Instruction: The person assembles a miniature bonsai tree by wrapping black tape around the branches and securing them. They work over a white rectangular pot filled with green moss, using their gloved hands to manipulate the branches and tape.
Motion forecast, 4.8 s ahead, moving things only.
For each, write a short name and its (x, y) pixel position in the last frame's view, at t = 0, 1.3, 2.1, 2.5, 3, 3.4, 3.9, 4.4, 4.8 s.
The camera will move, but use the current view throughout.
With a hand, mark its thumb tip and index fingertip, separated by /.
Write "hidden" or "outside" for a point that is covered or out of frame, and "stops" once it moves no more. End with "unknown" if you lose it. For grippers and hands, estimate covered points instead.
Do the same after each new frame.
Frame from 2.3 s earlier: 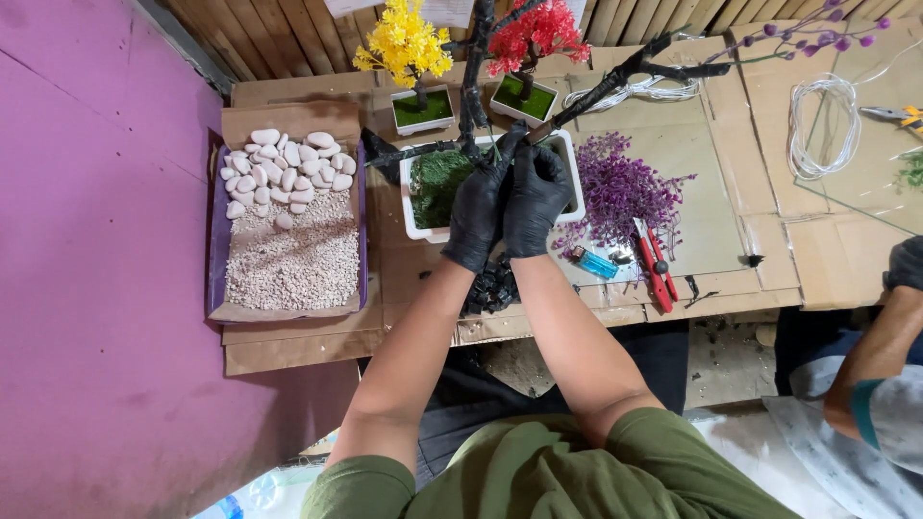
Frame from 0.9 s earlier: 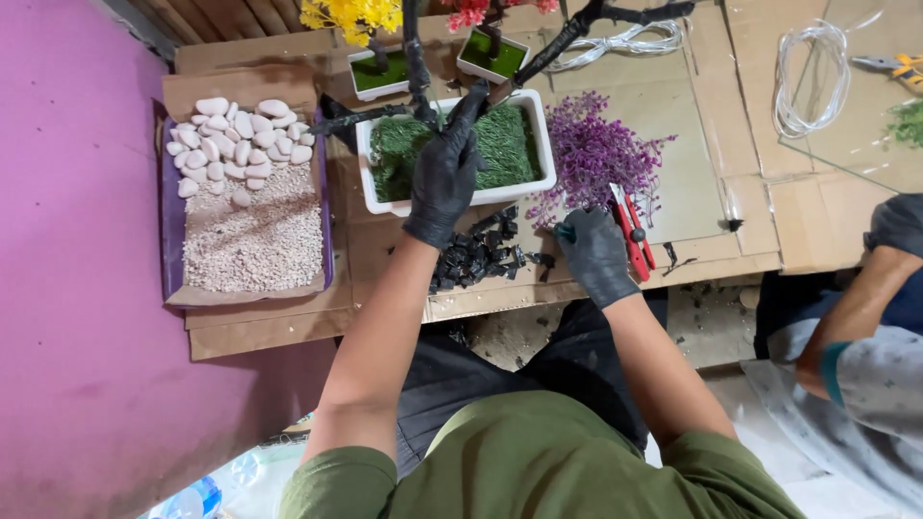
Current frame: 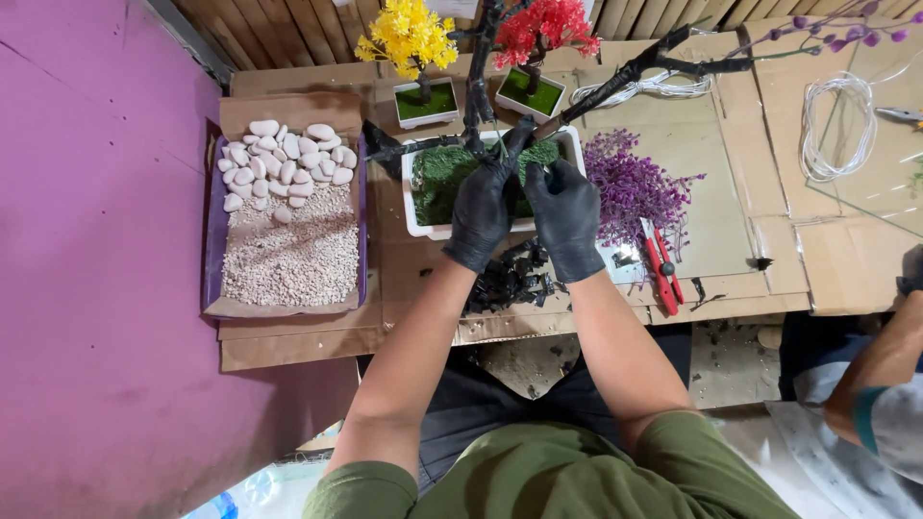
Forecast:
left hand: (528, 178)/(533, 158) (523, 170)/(531, 133) (518, 178)/(525, 153) (516, 179)/(522, 147) (516, 167)/(523, 142) (528, 172)/(534, 155) (512, 177)/(518, 151) (522, 171)/(529, 132) (514, 182)/(521, 129)
right hand: (524, 173)/(539, 186) (529, 150)/(536, 156) (523, 164)/(531, 164) (527, 163)/(531, 177) (529, 165)/(535, 185) (530, 168)/(536, 191) (520, 165)/(527, 181) stops

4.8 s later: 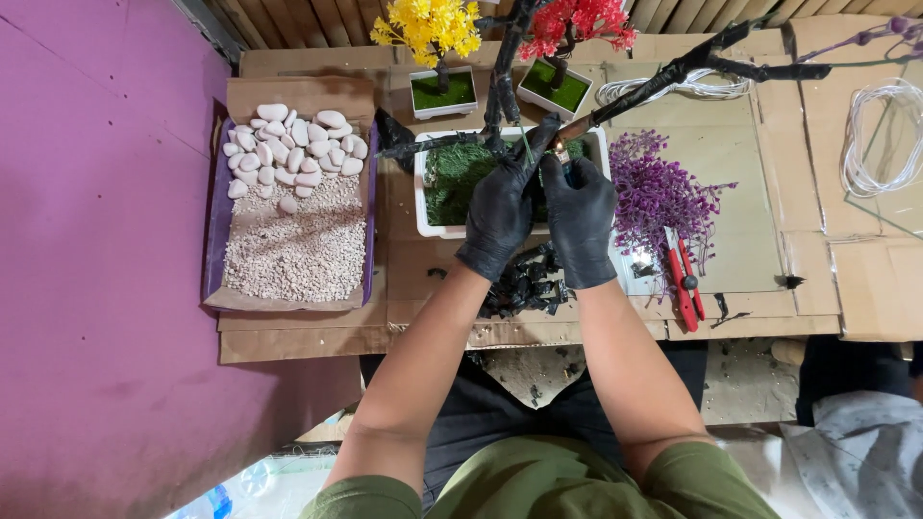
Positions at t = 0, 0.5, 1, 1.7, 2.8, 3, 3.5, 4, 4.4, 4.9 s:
blue lighter: (565, 164) (574, 155) (573, 163) (566, 175) hidden hidden (645, 229) (643, 302) (646, 316) (620, 289)
left hand: (536, 186)/(548, 130) (553, 172)/(555, 136) (537, 178)/(541, 133) (534, 179)/(534, 133) (535, 177)/(543, 127) (548, 170)/(549, 133) (546, 181)/(554, 125) (554, 172)/(552, 136) (541, 278)/(547, 235) (484, 342)/(457, 285)
right hand: (541, 161)/(553, 186) (544, 146)/(550, 160) (528, 151)/(547, 168) (552, 176)/(560, 189) (533, 145)/(552, 160) (537, 141)/(554, 157) (625, 233)/(644, 209) (633, 307)/(649, 289) (637, 323)/(648, 306) (616, 297)/(622, 281)

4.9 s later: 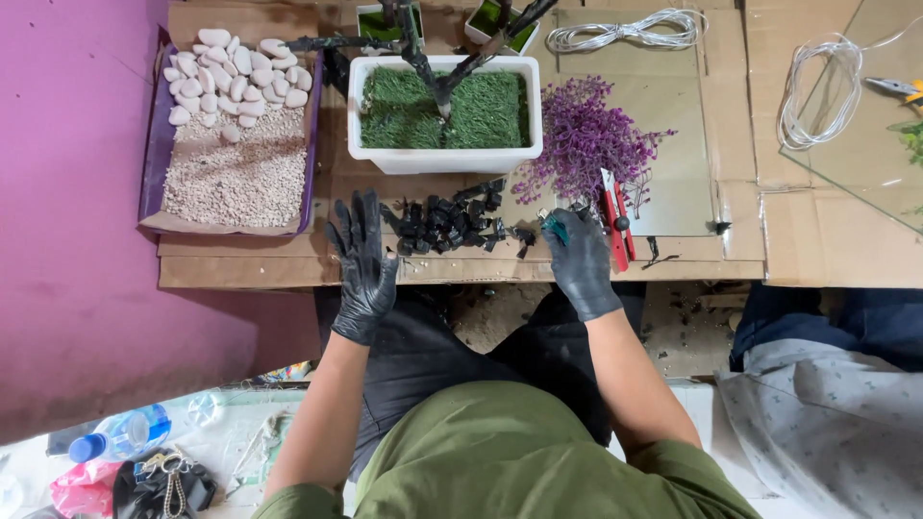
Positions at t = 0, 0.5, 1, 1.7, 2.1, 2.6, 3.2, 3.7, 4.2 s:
blue lighter: (555, 229) (540, 213) (549, 214) (549, 214) (549, 214) (549, 214) (549, 214) (541, 218) (538, 215)
left hand: (397, 252)/(376, 198) (383, 235)/(376, 210) (382, 241)/(368, 265) (393, 229)/(384, 211) (411, 238)/(382, 183) (415, 244)/(382, 188) (376, 229)/(358, 194) (369, 229)/(352, 199) (369, 229)/(359, 200)
right hand: (545, 231)/(552, 216) (538, 220)/(539, 204) (555, 229)/(563, 257) (529, 233)/(552, 250) (558, 258)/(557, 267) (564, 244)/(561, 254) (564, 224)/(563, 216) (543, 226)/(542, 212) (509, 261)/(509, 240)

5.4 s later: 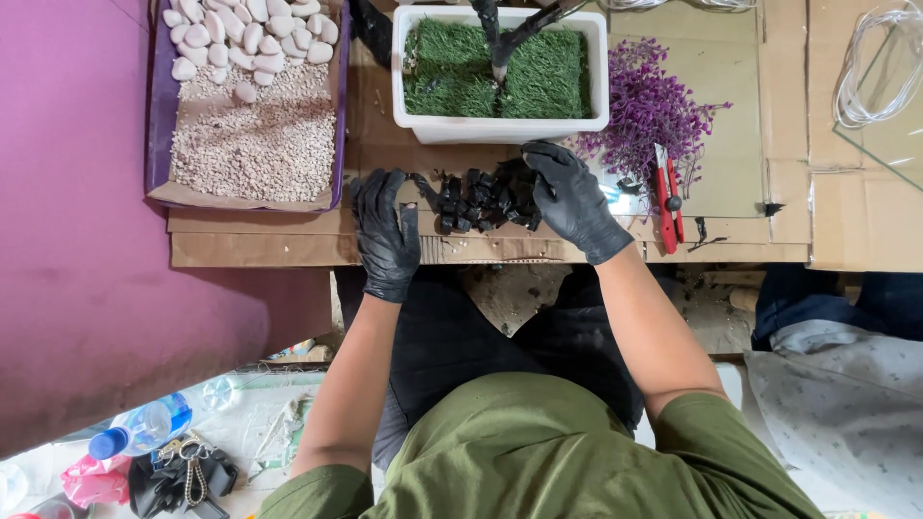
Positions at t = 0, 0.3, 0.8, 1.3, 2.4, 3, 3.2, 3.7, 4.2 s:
black tape strip: (516, 167) (506, 172) (559, 180) (567, 190) (561, 218) (562, 222) (561, 222) (565, 222) (560, 143)
left hand: (409, 203)/(402, 175) (408, 204)/(402, 176) (430, 204)/(437, 182) (557, 201)/(560, 200) (539, 210)/(549, 192) (536, 225)/(544, 215) (534, 222)/(539, 215) (545, 199)/(543, 194) (564, 127)/(562, 121)
right hand: (534, 181)/(523, 161) (511, 188)/(506, 168) (594, 202)/(568, 156) (617, 217)/(609, 173) (592, 227)/(591, 210) (589, 230)/(587, 204) (591, 229)/(588, 215) (583, 253)/(584, 247) (561, 155)/(567, 125)

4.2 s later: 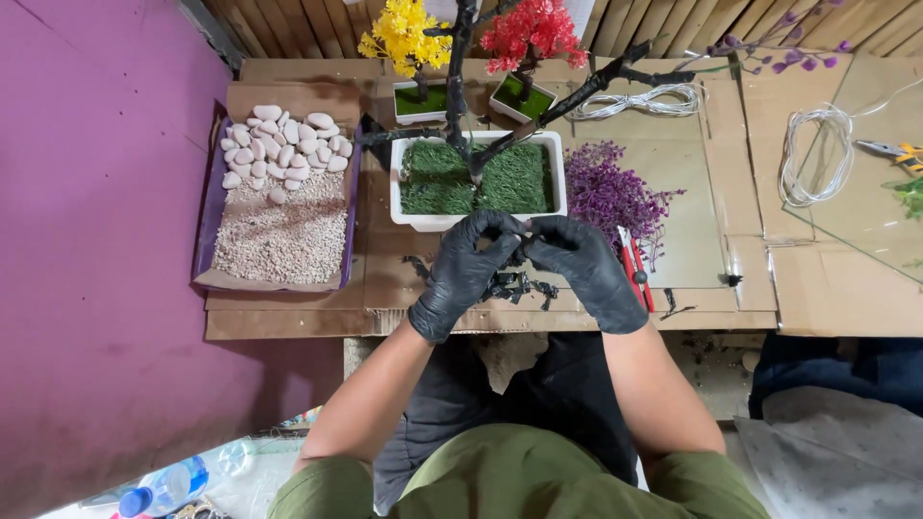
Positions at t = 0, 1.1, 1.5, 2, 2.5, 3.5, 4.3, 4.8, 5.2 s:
black tape strip: (522, 238) (437, 175) (438, 174) (430, 143) (431, 141) (432, 151) (438, 146) (435, 137) (433, 137)
left hand: (520, 229)/(517, 225) (413, 172)/(420, 158) (427, 170)/(429, 159) (408, 158)/(405, 147) (437, 140)/(423, 108) (447, 141)/(441, 123) (455, 128)/(452, 109) (427, 126)/(428, 98) (435, 127)/(434, 112)
right hand: (522, 248)/(527, 224) (444, 186)/(445, 175) (444, 182)/(443, 174) (446, 163)/(447, 166) (450, 151)/(443, 140) (437, 161)/(425, 162) (447, 160)/(432, 163) stops

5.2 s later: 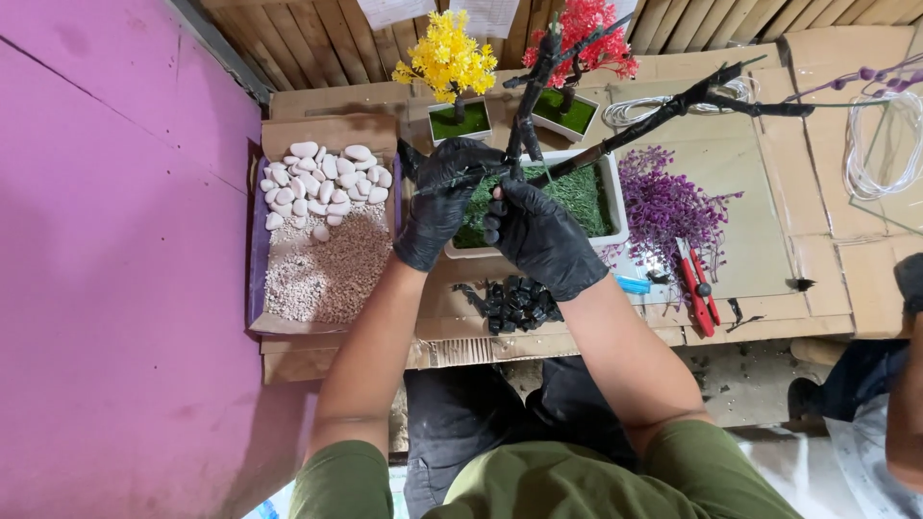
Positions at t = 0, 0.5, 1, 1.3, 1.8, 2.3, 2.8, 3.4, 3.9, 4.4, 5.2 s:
left hand: (498, 163)/(498, 148) (496, 167)/(492, 150) (497, 170)/(491, 155) (495, 171)/(490, 159) (490, 184)/(478, 171) (497, 179)/(494, 173) (501, 167)/(491, 166) (501, 169)/(492, 163) (501, 170)/(489, 163) (502, 176)/(490, 163) (517, 167)/(489, 136)
right hand: (504, 187)/(493, 194) (500, 189)/(484, 196) (502, 192)/(493, 194) (498, 196)/(489, 198) (491, 194)/(487, 195) (476, 174)/(476, 175) (466, 166)/(470, 156) (521, 197)/(526, 172) (520, 181)/(523, 158) (538, 177)/(532, 174) (501, 169)/(503, 165)

